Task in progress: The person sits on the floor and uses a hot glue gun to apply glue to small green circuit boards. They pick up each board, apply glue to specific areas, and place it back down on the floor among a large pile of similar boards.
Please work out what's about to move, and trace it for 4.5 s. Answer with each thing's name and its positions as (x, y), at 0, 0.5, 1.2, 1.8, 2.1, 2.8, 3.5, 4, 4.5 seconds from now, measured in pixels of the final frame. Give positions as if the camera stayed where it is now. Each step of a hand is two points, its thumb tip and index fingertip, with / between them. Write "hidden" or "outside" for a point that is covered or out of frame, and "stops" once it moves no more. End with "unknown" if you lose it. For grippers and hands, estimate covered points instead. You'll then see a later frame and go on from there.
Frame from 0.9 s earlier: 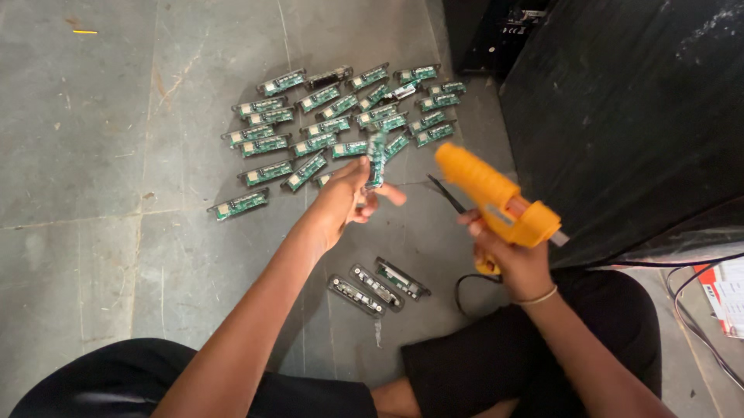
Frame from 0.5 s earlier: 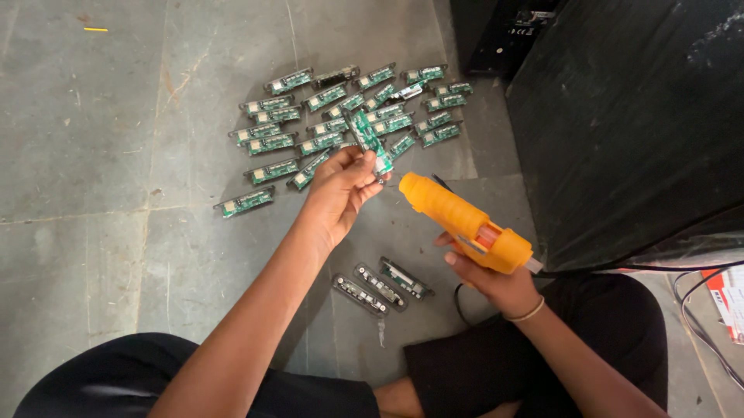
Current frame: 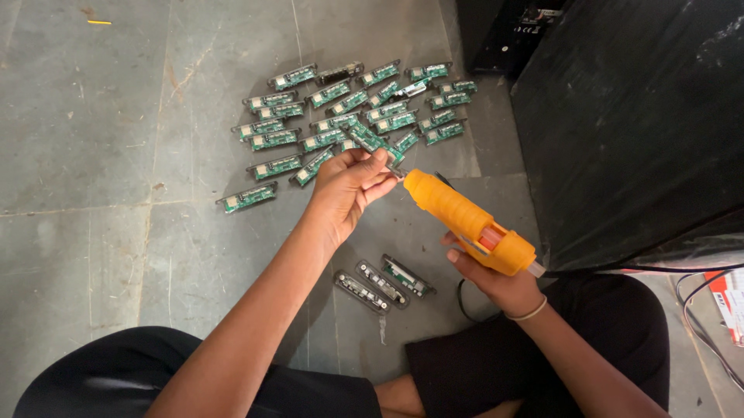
yellow hot glue gun: (470, 222) (470, 223) (475, 222) (478, 221) (476, 224) (474, 224) (494, 210) stops
small green circuit board: (374, 144) (375, 145) (376, 145) (380, 144) (378, 145) (377, 147) (394, 163) (410, 186) (409, 178)
left hand: (379, 153)/(374, 160) (382, 155)/(377, 161) (384, 155)/(377, 162) (382, 160)/(386, 159) (379, 162)/(384, 151) (377, 164)/(382, 152) (389, 176)/(398, 175) (404, 207)/(406, 186) (404, 204)/(402, 181)
right hand: (451, 257)/(454, 232) (451, 255)/(458, 245) (455, 255)/(463, 245) (457, 253)/(468, 258) (457, 256)/(464, 257) (456, 258)/(462, 254) (470, 243)/(473, 234) (465, 243)/(469, 234) (464, 245)/(471, 237)

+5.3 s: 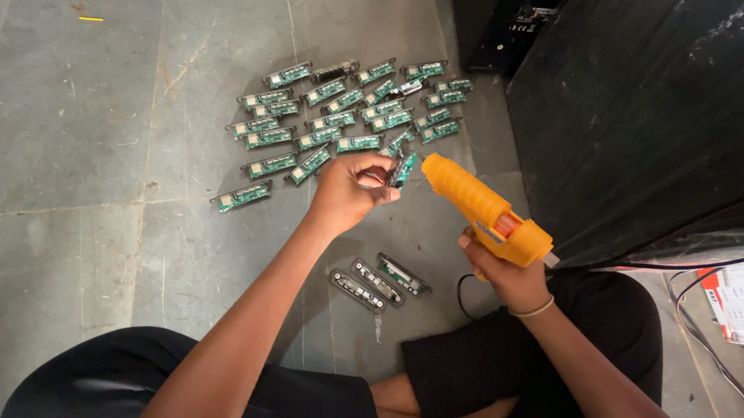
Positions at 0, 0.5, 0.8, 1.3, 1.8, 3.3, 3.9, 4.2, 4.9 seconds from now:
yellow hot glue gun: (486, 209) (483, 208) (486, 208) (485, 208) (493, 207) (495, 209) (489, 207) (526, 189) (559, 175)
small green circuit board: (402, 172) (402, 170) (402, 169) (402, 168) (400, 171) (404, 180) (407, 180) (366, 181) (303, 214)
left hand: (397, 196)/(395, 169) (397, 194)/(394, 168) (395, 193)/(394, 167) (392, 193)/(394, 167) (391, 193)/(398, 175) (395, 194)/(404, 183) (396, 191)/(402, 180) (362, 193)/(360, 181) (293, 213)/(292, 202)
right hand: (463, 242)/(469, 238) (459, 242)/(467, 241) (462, 241)/(469, 239) (460, 242)/(469, 241) (465, 241)/(472, 234) (471, 246)/(475, 238) (469, 242)/(470, 223) (496, 217)/(496, 201) (542, 199)/(519, 194)

